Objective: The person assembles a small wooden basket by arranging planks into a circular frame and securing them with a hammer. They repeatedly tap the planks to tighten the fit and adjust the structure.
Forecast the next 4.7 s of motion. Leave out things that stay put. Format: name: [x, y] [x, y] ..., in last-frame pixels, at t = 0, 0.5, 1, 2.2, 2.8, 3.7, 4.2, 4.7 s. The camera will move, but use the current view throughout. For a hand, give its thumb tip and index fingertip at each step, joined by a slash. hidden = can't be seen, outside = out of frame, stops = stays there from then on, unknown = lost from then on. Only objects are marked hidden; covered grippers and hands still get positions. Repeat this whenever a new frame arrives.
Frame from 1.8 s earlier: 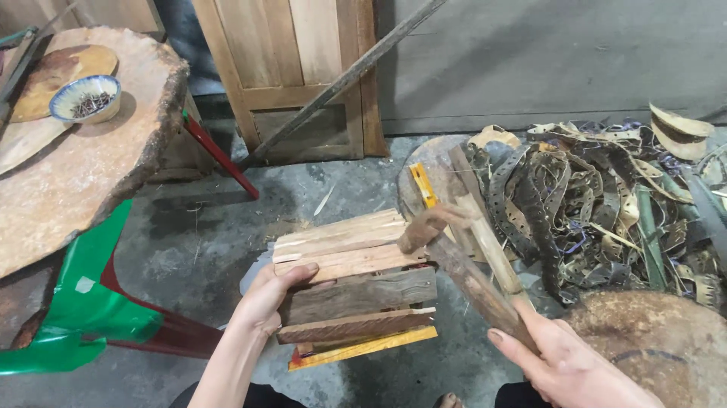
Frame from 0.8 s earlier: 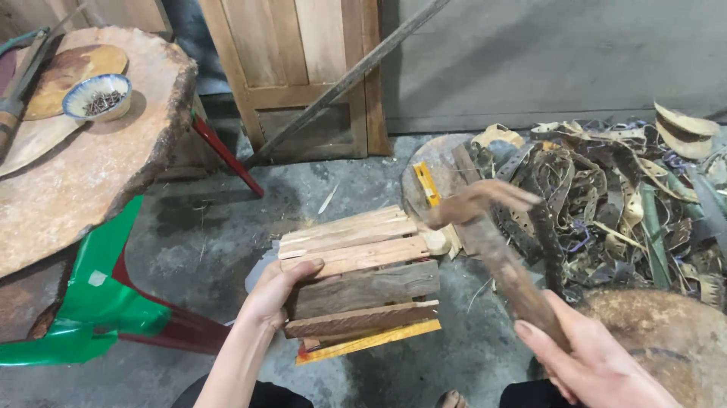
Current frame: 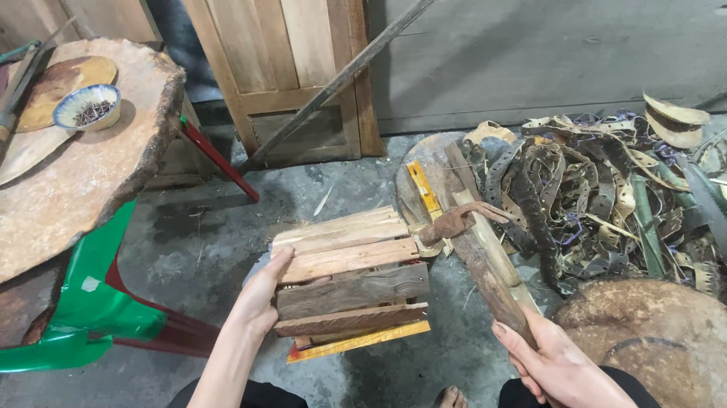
wooden slat basket: [350, 282] [344, 272] [345, 279] [340, 280] [302, 296] [317, 295] [314, 294] [321, 299]
claw hammer with wooden handle: [483, 275] [487, 276] [483, 278] [477, 276] [462, 280] [442, 286] [449, 286] [450, 284]
left hand: [293, 248]/[303, 253] [290, 252]/[297, 251] [298, 250]/[305, 253] [302, 264]/[300, 256] [253, 281]/[261, 273] [270, 292]/[272, 288] [269, 302]/[271, 288] [275, 300]/[270, 296]
right hand: [497, 329]/[496, 334] [500, 331]/[495, 328] [495, 335]/[494, 335] [492, 336]/[485, 326] [477, 335]/[470, 322] [459, 339]/[462, 329] [463, 343]/[458, 330] [462, 340]/[459, 338]

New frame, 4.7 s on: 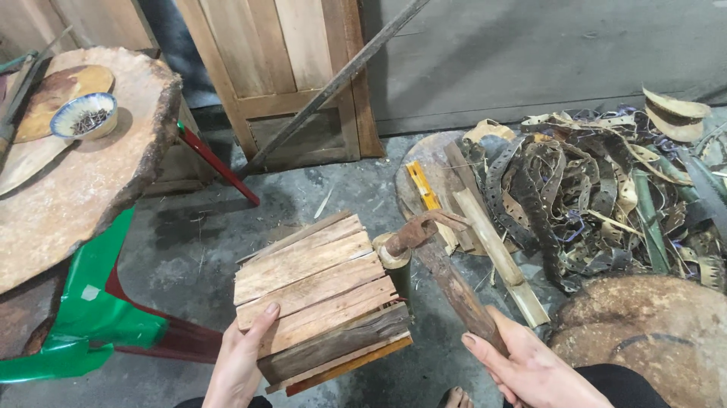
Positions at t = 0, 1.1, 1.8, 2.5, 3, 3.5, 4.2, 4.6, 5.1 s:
wooden slat basket: [321, 301] [327, 303] [332, 304] [333, 308] stops
claw hammer with wooden handle: [452, 284] [455, 288] [451, 292] [462, 296] [464, 281] [477, 272] [475, 281] [472, 280] [451, 295]
left hand: [275, 304]/[271, 299] [282, 306]/[283, 300] [286, 306]/[287, 298] [286, 310]/[288, 299] [284, 312]/[285, 301] [286, 310]/[288, 301] [285, 312]/[285, 303] stops
right hand: [465, 341]/[462, 339] [477, 348]/[484, 328] [479, 355]/[488, 332] [490, 353]/[497, 322] [499, 352]/[483, 337] [496, 328]/[487, 328] [489, 338]/[490, 348] [491, 339]/[501, 354] [478, 354]/[483, 332]

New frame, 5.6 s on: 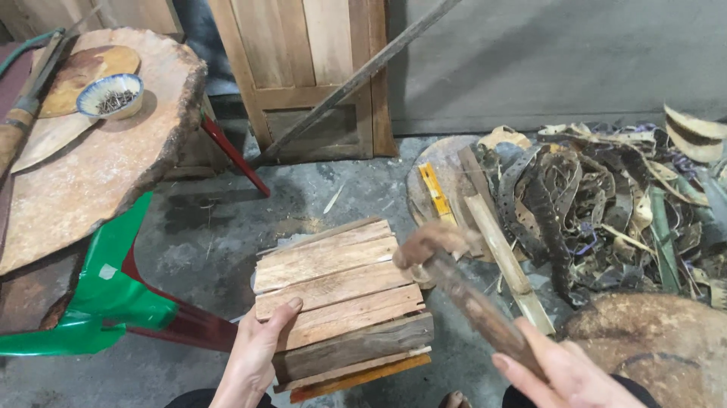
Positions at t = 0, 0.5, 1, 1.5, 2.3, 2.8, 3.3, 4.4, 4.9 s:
claw hammer with wooden handle: [468, 299] [492, 280] [462, 301] [493, 278] [484, 291] [474, 299] [496, 286] [497, 295] [518, 326]
right hand: [500, 364]/[506, 338] [516, 355]/[515, 332] [520, 382]/[506, 341] [518, 343]/[515, 327] [507, 360]/[513, 338] [507, 361]/[511, 329] [515, 356]/[523, 329] [515, 359]/[521, 333] [537, 389]/[546, 364]

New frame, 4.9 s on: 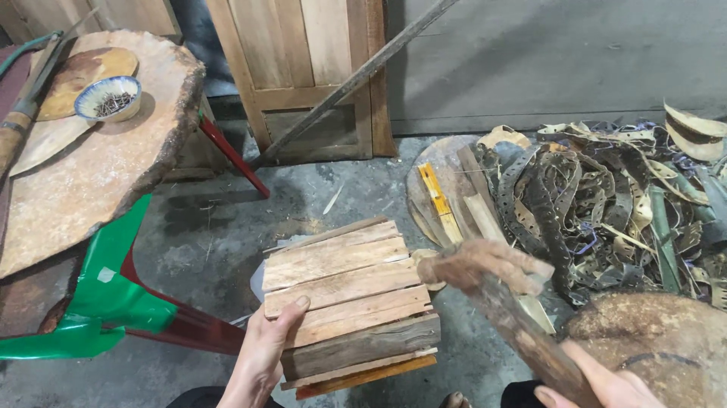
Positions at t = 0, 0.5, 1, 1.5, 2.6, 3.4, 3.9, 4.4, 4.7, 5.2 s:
wooden slat basket: [350, 307] [350, 304] [352, 305] [357, 307] [364, 319] [365, 312] [360, 298] [326, 303] [319, 304] [343, 306]
claw hammer with wooden handle: [519, 328] [479, 354] [509, 302] [476, 273] [478, 280] [483, 278] [484, 284] [479, 268] [466, 271] [467, 295]
left hand: [304, 301]/[303, 291] [309, 295]/[306, 282] [308, 297]/[306, 288] [314, 302]/[309, 291] [274, 284]/[310, 283] [312, 272]/[318, 274] [303, 276]/[312, 272] [266, 280]/[276, 276] [255, 283]/[257, 281] [282, 290]/[283, 286]
right hand: [538, 391]/[547, 367] [510, 407]/[531, 366] [523, 365]/[532, 344] [424, 276]/[468, 234] [421, 274]/[462, 229] [437, 268]/[471, 232] [454, 270]/[455, 265] [448, 252]/[441, 241] [440, 251]/[438, 245] [447, 261]/[435, 253]

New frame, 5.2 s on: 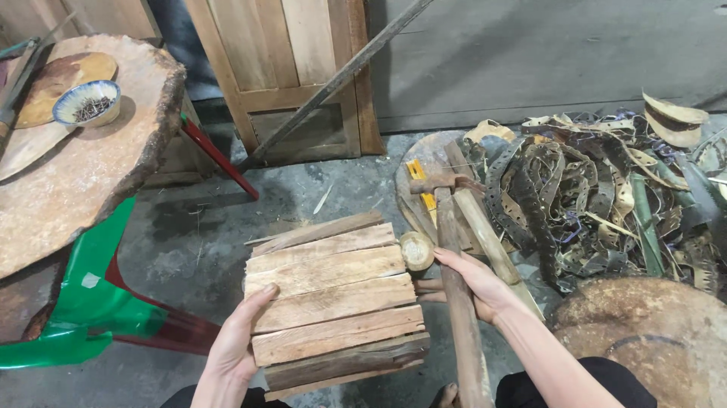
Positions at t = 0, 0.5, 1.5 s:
wooden slat basket: [335, 303] [330, 300] [320, 289]
claw hammer with wooden handle: [457, 286] [438, 291] [475, 260]
right hand: [436, 254]/[424, 247] [433, 262]/[431, 264] [467, 300]/[464, 281]

